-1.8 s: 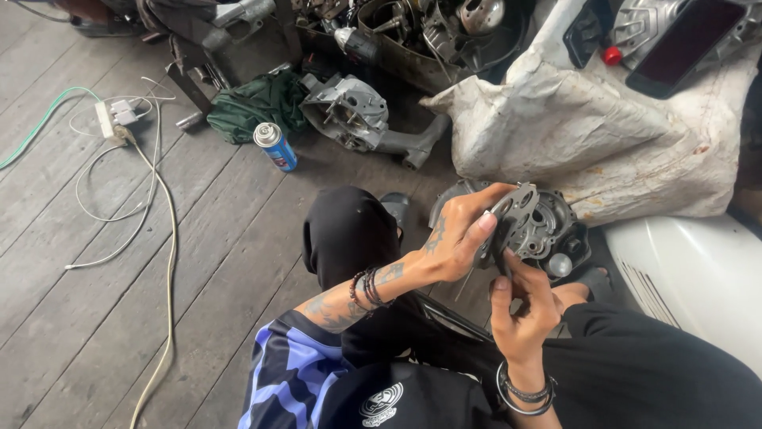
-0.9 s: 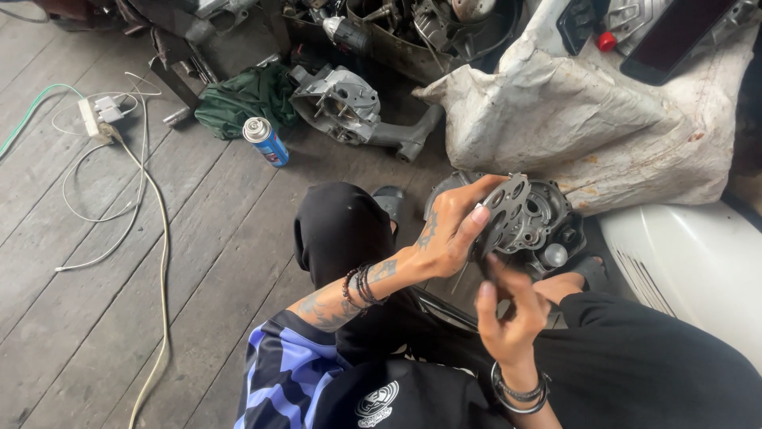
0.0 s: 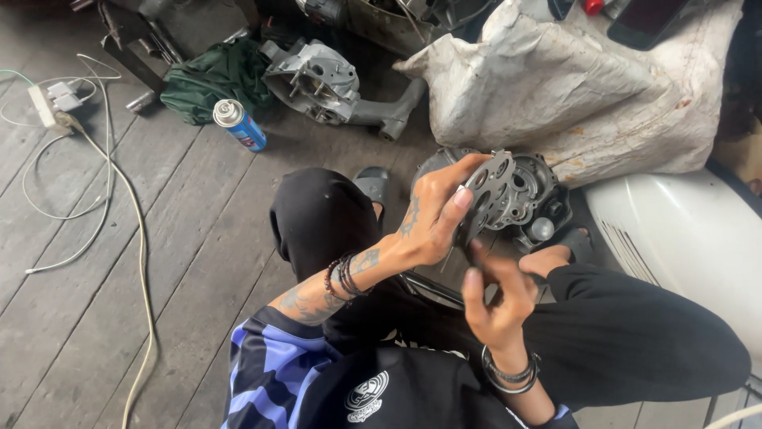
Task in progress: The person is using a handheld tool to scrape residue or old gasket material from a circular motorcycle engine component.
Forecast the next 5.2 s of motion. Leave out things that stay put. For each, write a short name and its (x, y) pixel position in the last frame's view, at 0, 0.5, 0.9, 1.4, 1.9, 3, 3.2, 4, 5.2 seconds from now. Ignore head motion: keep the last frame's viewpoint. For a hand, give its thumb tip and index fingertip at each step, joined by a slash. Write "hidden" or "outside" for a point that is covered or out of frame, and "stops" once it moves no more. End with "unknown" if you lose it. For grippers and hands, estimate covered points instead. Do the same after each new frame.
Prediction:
round perforated metal clutch plate: (485, 198) (482, 194) (479, 193) (478, 191) (494, 198) (532, 193) (525, 190) (520, 186) (518, 179)
dark flat metal file: (474, 250) (475, 247) (464, 264) (475, 248) (500, 246) (579, 196) (580, 200) (567, 199) (574, 188)
left hand: (458, 192)/(492, 162) (457, 192)/(493, 158) (459, 188)/(491, 158) (461, 187)/(487, 156) (482, 190)/(517, 157) (544, 167)/(531, 157) (537, 170)/(528, 161) (524, 163)/(516, 157) (519, 158)/(529, 159)
right hand: (476, 266)/(472, 248) (473, 267)/(470, 251) (469, 275)/(470, 258) (475, 265)/(478, 245) (508, 249)/(503, 230) (542, 199)/(575, 192) (535, 197)/(569, 193) (528, 204)/(559, 199) (540, 189)/(568, 182)

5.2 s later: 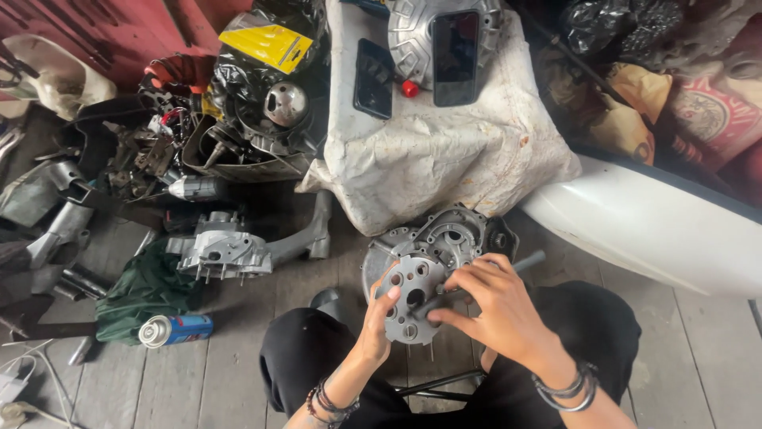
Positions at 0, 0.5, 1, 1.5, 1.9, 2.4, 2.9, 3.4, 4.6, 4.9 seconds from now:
round perforated metal clutch plate: (414, 298) (411, 298) (411, 300) (403, 280) (440, 253) (424, 249) (418, 252) (418, 250) (393, 243) (394, 245)
dark flat metal file: (462, 291) (475, 113) (488, 91) (445, 260) (472, 284) (461, 263) (459, 268) (451, 283) (428, 278) (428, 277)
left hand: (399, 286)/(418, 266) (390, 282)/(416, 267) (391, 285)/(410, 263) (382, 257)/(386, 250) (431, 231)/(414, 222) (377, 225)/(408, 220) (376, 228)/(411, 221) (376, 228)/(400, 205) (357, 232)/(384, 198) (357, 235)/(380, 202)
right hand: (432, 311)/(455, 285) (476, 99)/(490, 105) (463, 92)/(472, 90) (423, 296)/(420, 240) (467, 284)/(463, 274) (447, 271)/(448, 264) (448, 273)/(450, 271) (433, 279)/(435, 275) (418, 275)/(421, 276) (418, 275)/(420, 277)

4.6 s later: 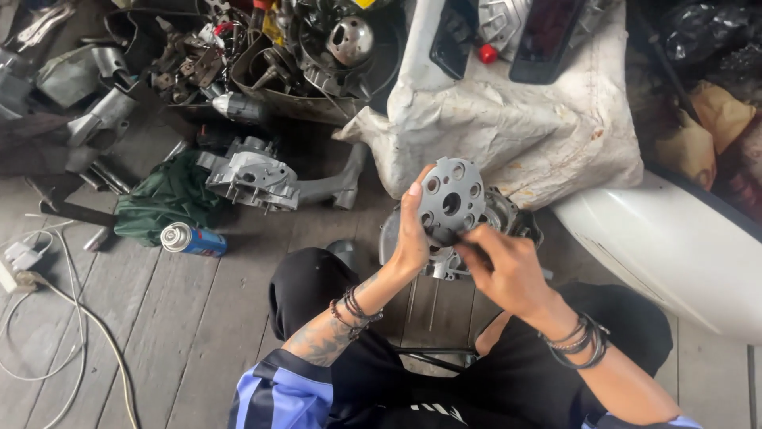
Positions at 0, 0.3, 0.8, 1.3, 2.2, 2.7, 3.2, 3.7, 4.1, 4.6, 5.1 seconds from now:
dark flat metal file: (470, 247) (471, 246) (471, 255) (474, 236) (477, 229) (475, 243) (475, 240) (477, 235) (476, 237) (480, 240) (500, 224)
left hand: (424, 180)/(449, 157) (420, 184)/(442, 161) (419, 187)/(439, 162) (423, 184)/(444, 157) (424, 189)/(444, 163) (422, 189)/(443, 163) (430, 181)/(451, 154) (430, 184)/(450, 157) (423, 187)/(445, 162) (401, 190)/(444, 164) (388, 162)/(429, 170)
right hand: (460, 241)/(465, 243) (461, 241)/(464, 244) (455, 244)/(458, 246) (462, 240)/(467, 241) (471, 232)/(473, 233) (464, 240)/(467, 241) (463, 236)/(466, 239) (465, 238)/(467, 238) (469, 234)/(471, 235) (470, 236)/(471, 232) (486, 222)/(489, 217)

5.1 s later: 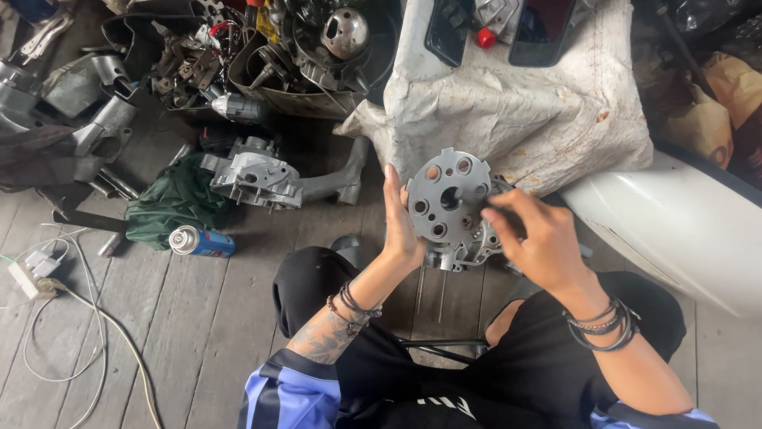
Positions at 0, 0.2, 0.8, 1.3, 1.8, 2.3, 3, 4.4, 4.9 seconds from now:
round perforated metal clutch plate: (450, 198) (454, 202) (435, 213) (436, 209) (436, 210) (434, 211) (434, 211) (444, 208) (445, 209)
dark flat metal file: (500, 213) (493, 225) (504, 210) (473, 232) (498, 211) (470, 235) (490, 213) (489, 209) (502, 196)
left hand: (381, 156)/(426, 161) (415, 171)/(442, 176) (458, 187)/(472, 174) (464, 202)/(469, 166) (450, 185)/(466, 169) (449, 184)/(465, 171) (469, 214)/(467, 174) (446, 174)/(466, 172) (448, 177)/(469, 176)
right hand: (486, 212)/(489, 207) (482, 216)/(486, 211) (487, 214)/(491, 209) (465, 228)/(468, 223) (476, 213)/(483, 211) (463, 230)/(466, 228) (476, 216)/(481, 212) (476, 212)/(489, 208) (481, 211)/(494, 209)

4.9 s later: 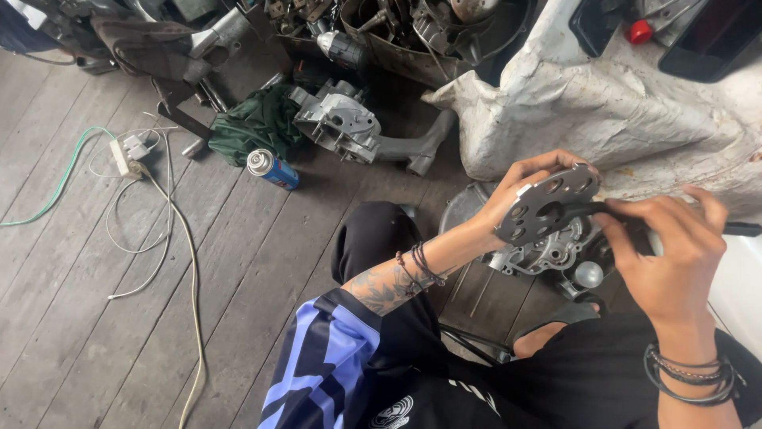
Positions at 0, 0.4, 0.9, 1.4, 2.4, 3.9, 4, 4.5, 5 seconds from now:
round perforated metal clutch plate: (547, 206) (546, 206) (546, 206) (549, 206) (548, 206) (542, 208) (543, 207) (541, 204) (533, 196)
dark flat metal file: (614, 211) (614, 213) (601, 223) (583, 231) (562, 245) (557, 247) (559, 245) (571, 235) (567, 235)
left hand: (565, 173)/(587, 178) (565, 172)/(585, 178) (566, 171)/(584, 176) (570, 175)/(588, 178) (562, 169)/(582, 175) (558, 165)/(588, 169) (560, 165)/(587, 170) (561, 175)/(587, 173) (548, 166)/(569, 166)
right hand: (583, 220)/(599, 222) (586, 217)/(604, 216) (580, 221)/(596, 221) (574, 226)/(587, 225) (554, 247)/(564, 236) (549, 242)/(556, 237) (548, 242)/(557, 238) (555, 236)/(558, 233) (550, 240)/(557, 236)

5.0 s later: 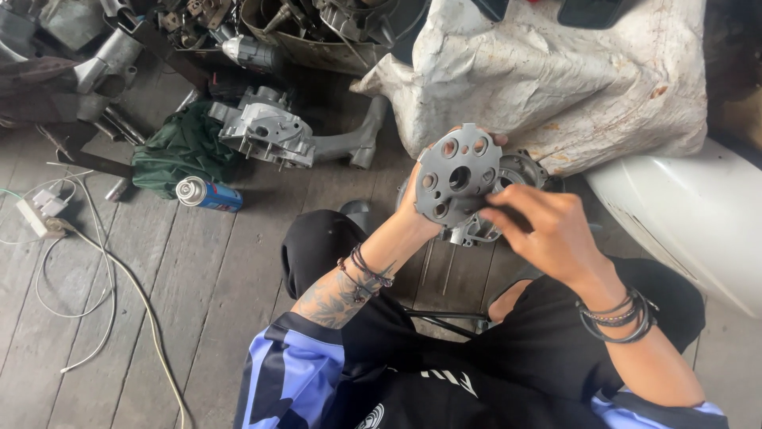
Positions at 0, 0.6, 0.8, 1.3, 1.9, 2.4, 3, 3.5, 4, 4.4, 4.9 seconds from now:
round perforated metal clutch plate: (458, 176) (455, 176) (457, 176) (464, 170) (461, 174) (462, 176) (460, 175) (460, 178) (470, 182) (472, 181) (480, 195)
dark flat metal file: (498, 207) (490, 219) (493, 217) (502, 200) (493, 212) (480, 231) (478, 229) (478, 227) (506, 217) (499, 220) (498, 214)
left hand: (465, 144)/(485, 140) (459, 136)/(480, 140) (458, 134)/(479, 137) (471, 137)/(495, 134) (494, 157)/(502, 140) (474, 146)/(492, 139) (471, 139)/(490, 137) (471, 142)/(492, 139) (482, 151)/(506, 150) (485, 156)/(508, 153) (488, 166)/(508, 162)
right hand: (484, 216)/(489, 211) (478, 223)/(485, 219) (477, 218)/(485, 212) (487, 213)/(495, 201) (482, 222)/(490, 216) (474, 231)/(479, 222) (471, 231)/(477, 221) (472, 230)/(477, 218) (492, 221)/(493, 212) (492, 227)/(498, 215) (489, 222)/(494, 201)

